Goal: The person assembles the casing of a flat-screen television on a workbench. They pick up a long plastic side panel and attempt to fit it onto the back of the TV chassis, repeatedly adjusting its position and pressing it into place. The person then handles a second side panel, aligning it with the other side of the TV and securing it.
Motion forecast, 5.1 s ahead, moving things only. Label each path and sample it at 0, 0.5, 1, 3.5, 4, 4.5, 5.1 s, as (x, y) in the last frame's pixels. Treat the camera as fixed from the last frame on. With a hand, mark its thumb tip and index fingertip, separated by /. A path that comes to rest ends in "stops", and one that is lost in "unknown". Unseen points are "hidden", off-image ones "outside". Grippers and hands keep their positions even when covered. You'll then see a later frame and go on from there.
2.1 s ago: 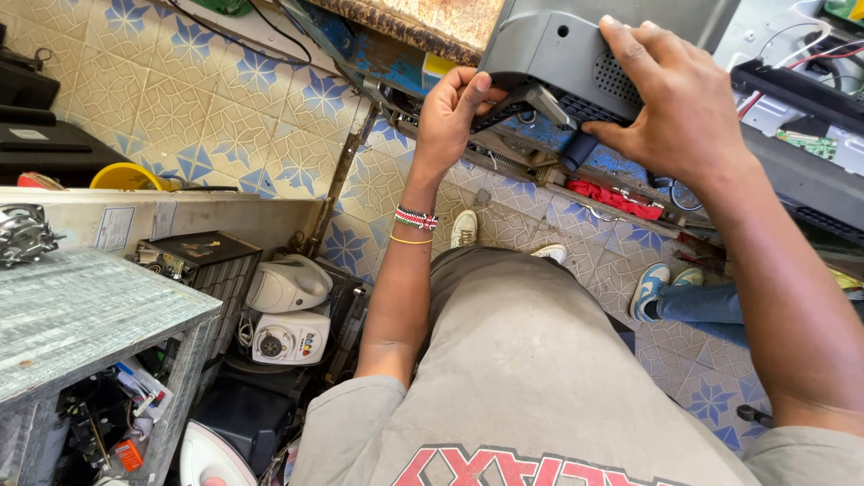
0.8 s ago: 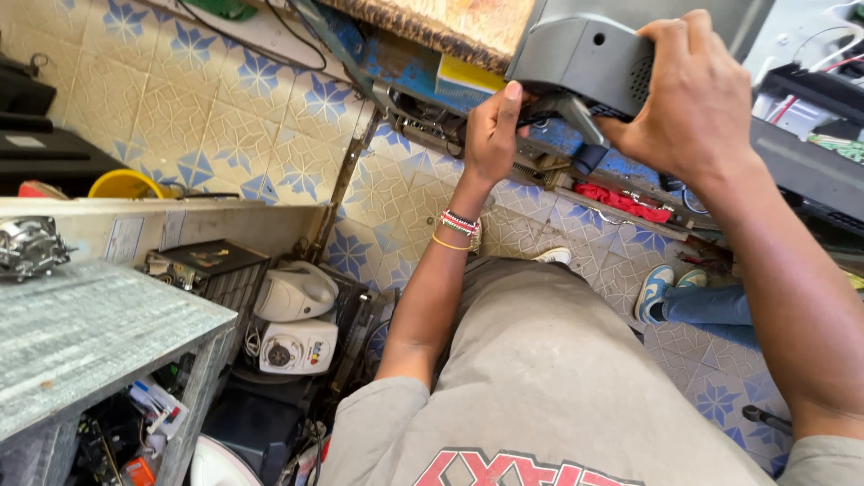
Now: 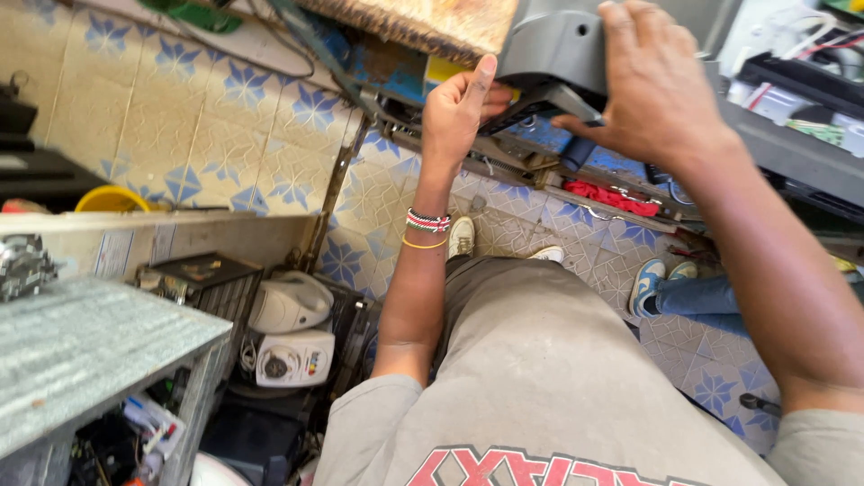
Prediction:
long dark gray plastic panel with speaker grilles: (797, 159) (817, 150) (826, 155) (767, 141) (827, 137) (843, 141) (843, 143)
left hand: (491, 65)/(505, 89) (550, 29)/(523, 27) (533, 101)/(527, 18) (489, 73)/(489, 92) (560, 50)/(543, 100) (565, 46)/(551, 100) (563, 43)/(552, 102)
right hand: (557, 126)/(604, 14) (575, 107)/(600, 14) (572, 107)/(599, 7) unknown

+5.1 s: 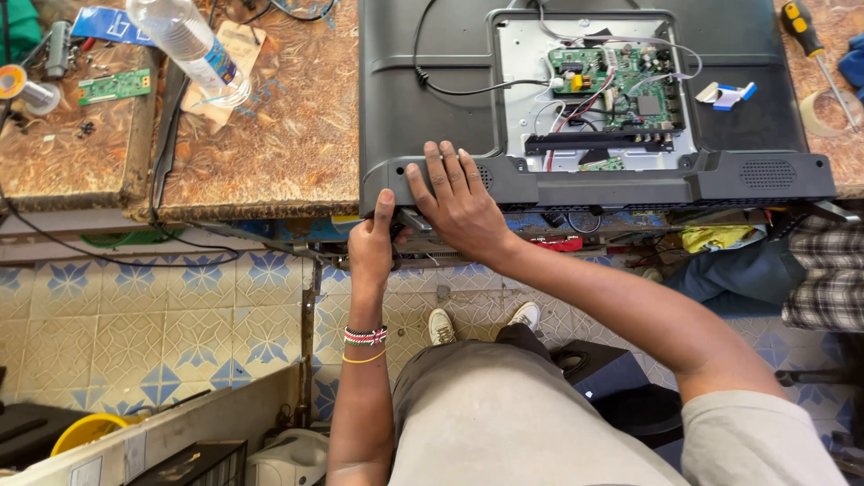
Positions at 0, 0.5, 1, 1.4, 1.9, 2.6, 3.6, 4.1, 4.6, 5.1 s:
long dark gray plastic panel with speaker grilles: (601, 188) (596, 196) (590, 200) (597, 198) (605, 193) (614, 182) (581, 169) (540, 157) (537, 160) (523, 160)
left hand: (386, 195)/(409, 226) (388, 198)/(407, 226) (387, 200)/(404, 238) (393, 199)/(410, 223) (365, 210)/(410, 235) (452, 176)/(440, 141) (449, 207)/(449, 150) (354, 211)/(378, 141) (358, 209)/(381, 153) (372, 189)/(396, 168)
right hand: (418, 199)/(407, 167) (422, 205)/(409, 172) (426, 207)/(409, 170) (444, 277)/(444, 264) (512, 211)/(487, 222) (534, 188)/(488, 210) (475, 193)/(462, 214) (438, 187)/(420, 195) stops

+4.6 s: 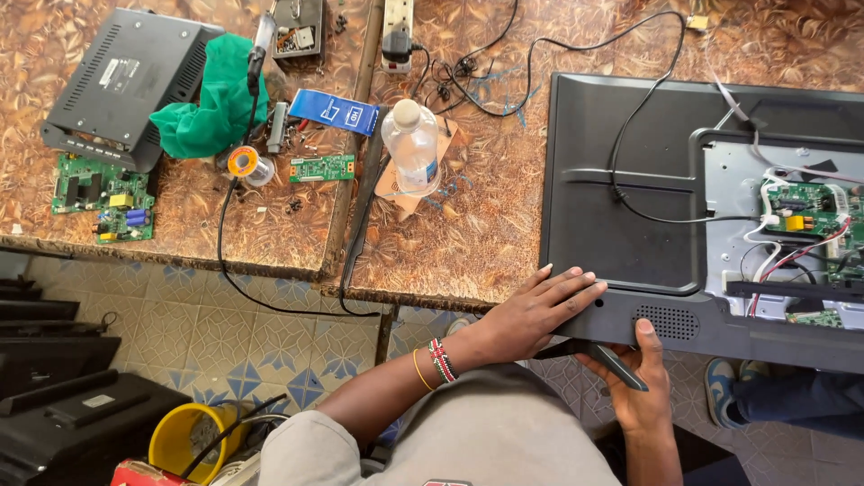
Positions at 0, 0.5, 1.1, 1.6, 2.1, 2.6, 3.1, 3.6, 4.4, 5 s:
long dark gray plastic panel with speaker grilles: (797, 344) (777, 339) (790, 336) (802, 347) (811, 351) (805, 352) (816, 350) (809, 352) (812, 359) (824, 353)
left hand: (550, 328)/(600, 292) (572, 315)/(613, 309) (567, 313)/(611, 304) (550, 338)/(526, 349) (564, 325)/(524, 340) (566, 325)/(545, 342) (574, 333)/(576, 335) (564, 330)/(559, 335) (558, 348)/(535, 347) (642, 364)/(678, 299)
right hand: (643, 324)/(615, 312) (638, 325)/(611, 317) (635, 321)/(614, 310) (659, 330)/(620, 325) (656, 328)/(621, 328) (660, 330)/(622, 327) (661, 334)/(620, 333) (685, 340)/(645, 333) (695, 348)/(657, 342) (780, 362)/(690, 339)

